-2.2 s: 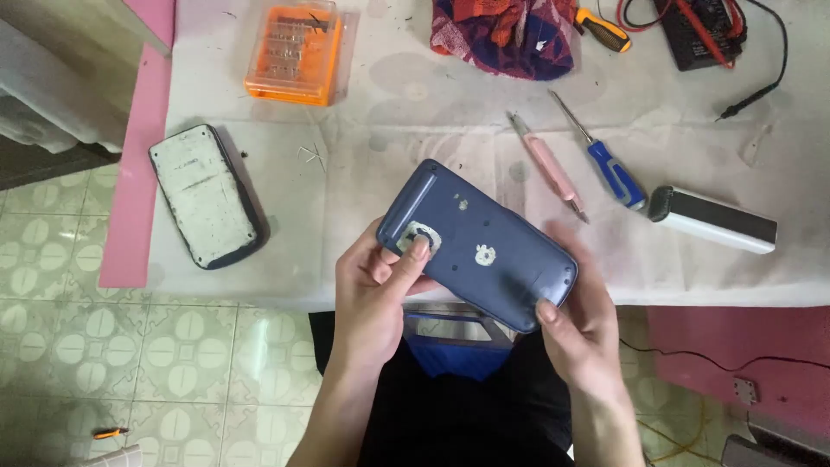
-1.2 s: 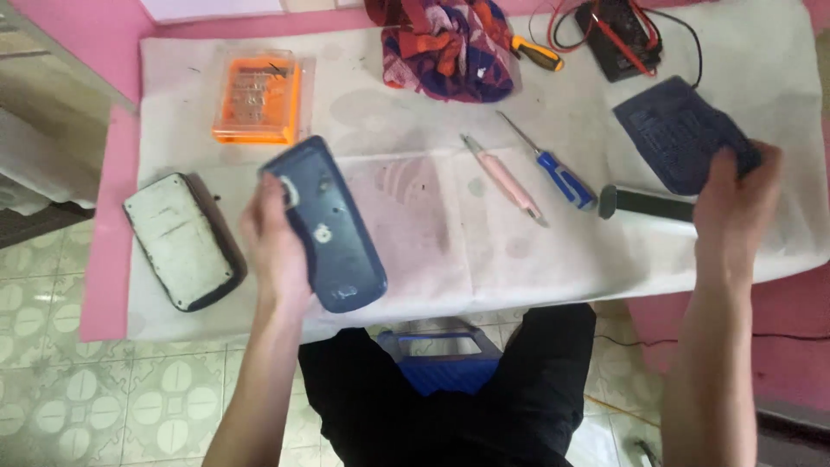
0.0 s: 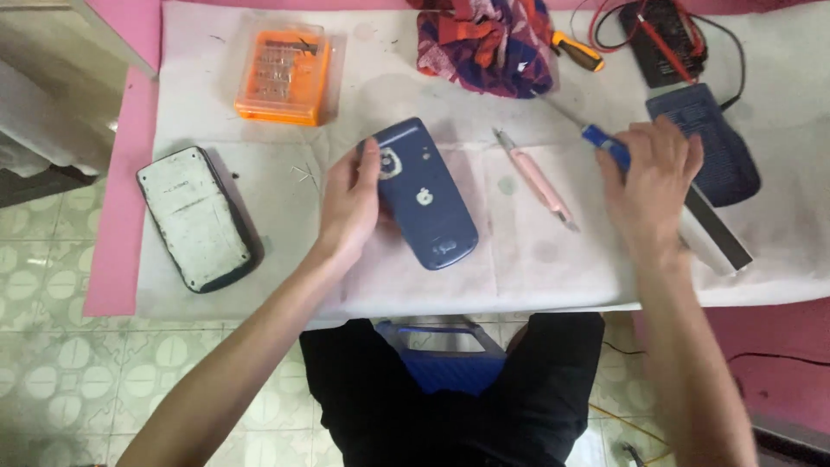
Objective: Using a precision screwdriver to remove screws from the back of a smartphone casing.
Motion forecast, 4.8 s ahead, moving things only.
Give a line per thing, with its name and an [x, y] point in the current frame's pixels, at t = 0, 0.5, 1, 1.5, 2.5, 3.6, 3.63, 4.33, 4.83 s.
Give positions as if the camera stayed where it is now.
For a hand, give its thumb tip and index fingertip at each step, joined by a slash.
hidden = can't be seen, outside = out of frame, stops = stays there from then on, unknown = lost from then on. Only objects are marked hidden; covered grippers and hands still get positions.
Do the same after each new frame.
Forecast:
dark blue calculator: [424, 195] [444, 214] [446, 207] [451, 207] [452, 208] [444, 189] [444, 189] [466, 172] [474, 170]
blue-handled screwdriver: [602, 141] [592, 62] [541, 82] [508, 112] [507, 111] [519, 111] [518, 111] [560, 73] [585, 74]
white and black rectangular block: [711, 233] [691, 220] stops
left hand: [372, 141]/[391, 158] [434, 169]/[391, 177] [427, 180]/[436, 144] [436, 212]/[445, 146] [439, 206]/[452, 144] [442, 236]/[460, 162] [443, 236]/[459, 162] [470, 212]/[480, 137] [453, 143]/[458, 127]
right hand: [601, 156]/[621, 140] [575, 44]/[580, 75] [564, 41]/[555, 55] [506, 73]/[501, 97] [502, 79]/[493, 72] [509, 76]/[494, 73] [508, 76]/[494, 74] [571, 34]/[570, 22] [612, 35]/outside

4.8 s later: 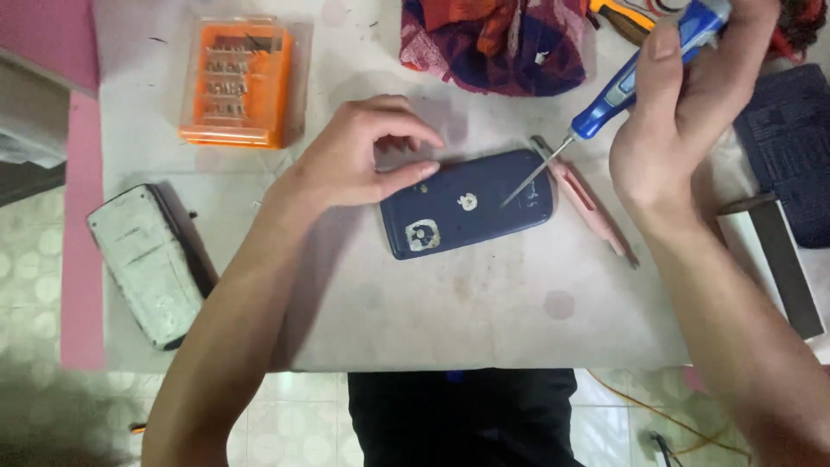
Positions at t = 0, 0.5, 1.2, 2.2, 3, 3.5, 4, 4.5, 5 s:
blue-handled screwdriver: [620, 93] [536, 106] [525, 115] [559, 104] [465, 121] [390, 127] [448, 118] [494, 126] [473, 133]
left hand: [440, 168]/[444, 149] [436, 187]/[443, 159] [448, 233]/[457, 158] [444, 264]/[464, 168] [442, 261]/[459, 168] [443, 259]/[465, 158] [439, 263]/[455, 172] stops
right hand: [672, 24]/outside [568, 91]/[616, 10] [531, 93]/[580, 36] [587, 67]/[640, 2] [475, 86]/[471, 59] [363, 133]/[405, 97] [433, 92]/[453, 93] [479, 102]/[516, 50] [473, 135]/[443, 62]

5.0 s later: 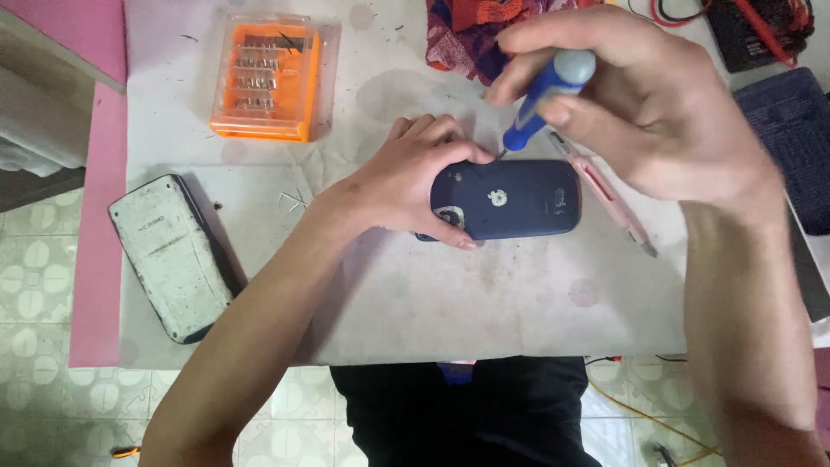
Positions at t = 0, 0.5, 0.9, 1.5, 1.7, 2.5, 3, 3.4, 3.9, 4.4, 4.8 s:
right hand: [540, 107]/[515, 40] [527, 91]/[563, 28] [525, 96]/[554, 57] [534, 92]/[582, 31] [520, 117]/[552, 46] [537, 99]/[546, 50] [524, 111]/[557, 49] [523, 112]/[567, 49] [508, 117]/[549, 59] [535, 94]/[575, 34] [550, 74]/[565, 26]

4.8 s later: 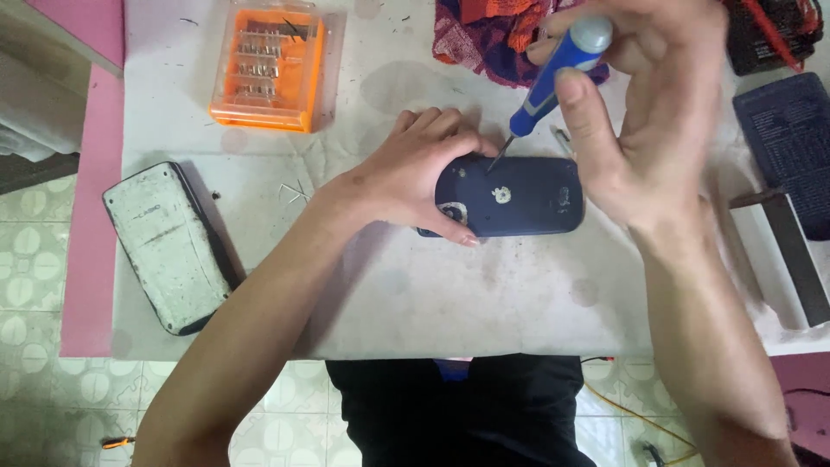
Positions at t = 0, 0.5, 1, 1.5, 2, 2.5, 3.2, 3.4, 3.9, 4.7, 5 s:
blue-handled screwdriver: [549, 88] [552, 91] [554, 94] [546, 88] [554, 96] [556, 89] [554, 93] [549, 93] [548, 90] [572, 94] [587, 103]
right hand: [566, 67]/[582, 17] [547, 100]/[593, 31] [544, 86]/[598, 39] [585, 62]/[580, 24] [569, 78]/[587, 30] [554, 83]/[594, 22] [564, 85]/[603, 32] [550, 88]/[601, 29] [558, 92]/[568, 24] [536, 105]/[610, 45] [569, 108]/[629, 69]

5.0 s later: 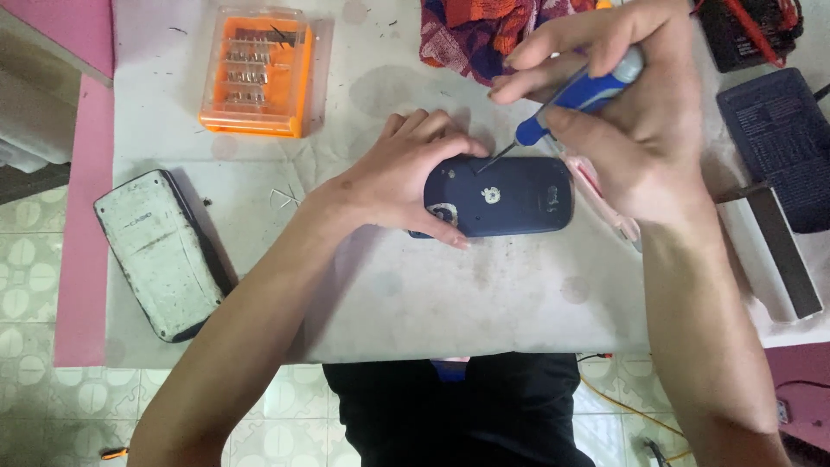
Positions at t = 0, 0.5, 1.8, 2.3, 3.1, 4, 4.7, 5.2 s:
blue-handled screwdriver: [564, 104] [661, 82] [566, 101] [533, 117] [588, 152] [554, 162] stops
left hand: [464, 252]/[484, 160] [472, 188]/[487, 181] [392, 107]/[398, 102] [399, 109]/[401, 81] [457, 251]/[485, 127] [462, 255]/[497, 160] stops
right hand: [548, 108]/[602, 69] [630, 82]/[681, 66] [561, 111]/[536, 107] [539, 125]/[509, 127] [640, 90]/[645, 97] [569, 103]/[586, 107] [571, 102]/[589, 106] [560, 109]/[584, 108]

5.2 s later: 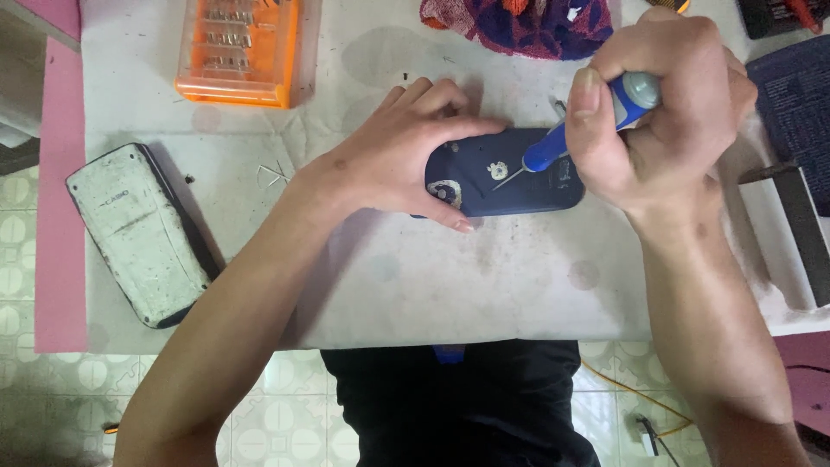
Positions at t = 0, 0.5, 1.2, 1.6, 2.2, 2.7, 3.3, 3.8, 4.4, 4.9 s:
dark blue calculator: [498, 173] [498, 184] [497, 173] [496, 174] [496, 172] [494, 171] [502, 190] stops
blue-handled screwdriver: [564, 139] [521, 130] [548, 108] [526, 115] [537, 116] [532, 119] [526, 122] [539, 118] [536, 123] [555, 111]
left hand: [465, 236]/[504, 136] [466, 237]/[497, 147] [465, 234]/[505, 137] [465, 233]/[503, 138] [464, 235]/[503, 136] [463, 233]/[504, 129] [533, 163]/[533, 132] [533, 175]/[549, 134] [517, 174]/[537, 128] [539, 174]/[527, 130]
right hand: [582, 74]/[608, 73] [479, 161]/[490, 114] [506, 129]/[539, 76] [512, 149]/[517, 39] [552, 78]/[520, 57] unknown

